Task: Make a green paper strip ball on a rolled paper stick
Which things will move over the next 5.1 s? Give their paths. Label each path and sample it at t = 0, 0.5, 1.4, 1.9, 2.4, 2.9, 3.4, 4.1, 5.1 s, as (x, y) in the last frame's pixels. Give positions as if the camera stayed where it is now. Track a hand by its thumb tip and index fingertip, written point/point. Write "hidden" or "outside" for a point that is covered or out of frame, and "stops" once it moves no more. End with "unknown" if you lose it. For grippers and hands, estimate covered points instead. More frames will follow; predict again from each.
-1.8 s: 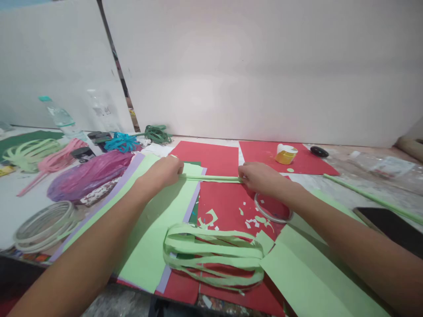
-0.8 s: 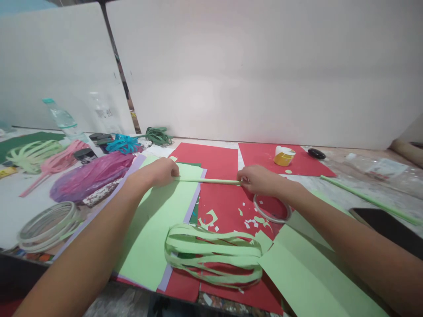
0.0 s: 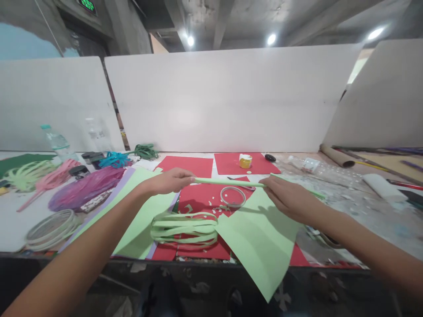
rolled light green paper sheet: (226, 182) (238, 212) (229, 150) (223, 134) (167, 121) (224, 151) (222, 183) (218, 195) (197, 200)
light green paper strip ball on a stick: (184, 230) (184, 230) (184, 230) (184, 230) (192, 206) (216, 166) (205, 180) stops
left hand: (197, 179)/(187, 189) (199, 198)/(196, 199) (212, 166)/(211, 166) (202, 160)/(203, 161) (176, 145)/(177, 138) (209, 169)/(208, 171) (207, 183)/(198, 190) (209, 195)/(205, 195) (216, 196)/(216, 197)
right hand: (265, 190)/(262, 191) (277, 233)/(290, 247) (241, 154)/(247, 134) (220, 170)/(221, 164) (203, 187)/(194, 182) (224, 170)/(223, 155) (236, 179)/(236, 178) (230, 190)/(230, 193) (224, 196)/(220, 198)

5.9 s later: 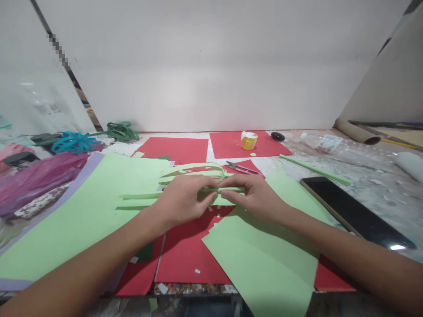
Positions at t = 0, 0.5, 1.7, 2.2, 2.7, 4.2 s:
rolled light green paper sheet: (185, 196) (188, 195) (204, 186) (205, 186) (206, 184) (209, 185)
left hand: (213, 193)/(218, 192) (213, 192)/(217, 193) (200, 186)/(208, 188) (198, 184)/(203, 186) (202, 182)/(204, 184) (212, 184)/(220, 185)
right hand: (223, 193)/(215, 192) (224, 191)/(218, 190) (228, 182)/(227, 186) (228, 183)/(224, 186) (232, 180)/(230, 184) (227, 184)/(225, 183)

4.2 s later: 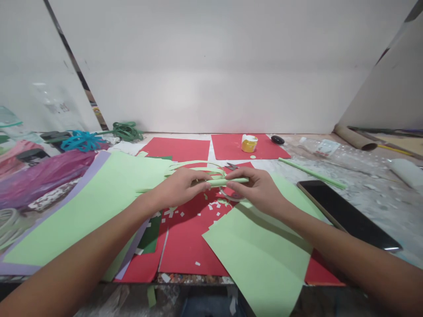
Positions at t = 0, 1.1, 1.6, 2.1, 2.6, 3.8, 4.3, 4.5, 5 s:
rolled light green paper sheet: (210, 184) (290, 123) (308, 183) (278, 182) (284, 182) (278, 193) (283, 189) (277, 188) (273, 199)
light green paper strip ball on a stick: (198, 169) (210, 181) (168, 191) (157, 189) (155, 189) (151, 184) (159, 168) stops
left hand: (213, 183)/(220, 185) (211, 173)/(208, 158) (223, 180)/(224, 185) (210, 175)/(215, 174) (210, 177)/(218, 178) (211, 182)/(213, 181) (205, 195)/(201, 200) (212, 181)/(209, 165) (220, 196)/(222, 195)
right hand: (227, 183)/(225, 183) (394, 61)/(384, 71) (250, 175)/(248, 177) (232, 177)/(232, 178) (235, 182)/(228, 183) (227, 186)/(224, 185) (235, 179)/(228, 177) (228, 180)/(225, 178) (224, 188)/(222, 192)

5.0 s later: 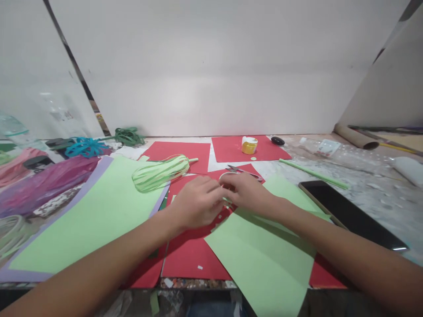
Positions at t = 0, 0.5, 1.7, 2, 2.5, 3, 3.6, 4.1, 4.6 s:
rolled light green paper sheet: (274, 201) (265, 197) (245, 189) (243, 189) (239, 189) (239, 190) (234, 191) (220, 188) (218, 181)
left hand: (221, 199)/(224, 198) (207, 196)/(205, 204) (206, 199)/(211, 204) (208, 200)/(212, 203) (206, 197)/(210, 202) (208, 201)/(208, 204) (209, 203)/(206, 208) (205, 197)/(198, 201) (201, 186)/(200, 191)
right hand: (225, 190)/(223, 195) (227, 186)/(219, 186) (224, 196)/(223, 201) (229, 196)/(225, 202) (224, 199)/(225, 203) (223, 200)/(223, 201) (221, 200)/(224, 204) (227, 193)/(227, 196) (228, 188)/(224, 190)

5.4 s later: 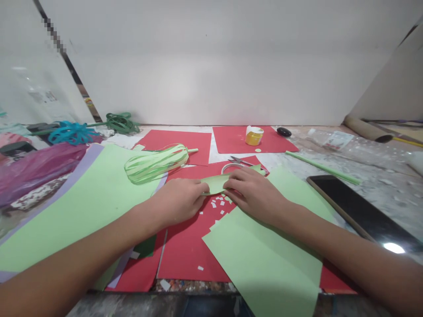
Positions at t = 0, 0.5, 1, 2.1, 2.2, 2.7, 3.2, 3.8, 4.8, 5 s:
rolled light green paper sheet: (215, 184) (217, 185) (216, 185) (217, 185) (217, 185) (218, 180) (218, 180) (217, 178) (216, 181) (221, 178)
left hand: (202, 194)/(200, 201) (210, 197)/(211, 200) (209, 197)/(209, 200) (214, 194)/(212, 198) (211, 193)/(208, 198) (204, 186)/(202, 189) (206, 187)/(203, 192) (200, 186)/(197, 189) (203, 186)/(200, 194) (215, 187)/(209, 194)
right hand: (226, 190)/(227, 194) (229, 192)/(230, 196) (228, 192)/(228, 197) (224, 194)/(225, 196) (224, 194)/(226, 196) (232, 186)/(235, 190) (230, 188)/(230, 191) (234, 184)/(235, 185) (230, 188)/(228, 193) (228, 190)/(227, 194)

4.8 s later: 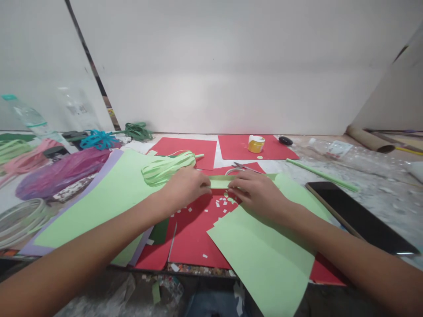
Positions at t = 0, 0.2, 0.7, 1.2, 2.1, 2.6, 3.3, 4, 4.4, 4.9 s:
left hand: (208, 187)/(206, 194) (219, 188)/(214, 195) (208, 186)/(205, 193) (204, 186)/(207, 191) (208, 187)/(208, 191) (210, 190)/(211, 194) (209, 192)/(213, 196) (207, 193)/(205, 200) stops
right hand: (232, 189)/(231, 194) (231, 191)/(230, 194) (237, 189)/(237, 192) (237, 189)/(241, 194) (240, 192)/(242, 195) (241, 190)/(244, 195) (245, 189)/(244, 193) (244, 191)/(246, 197) stops

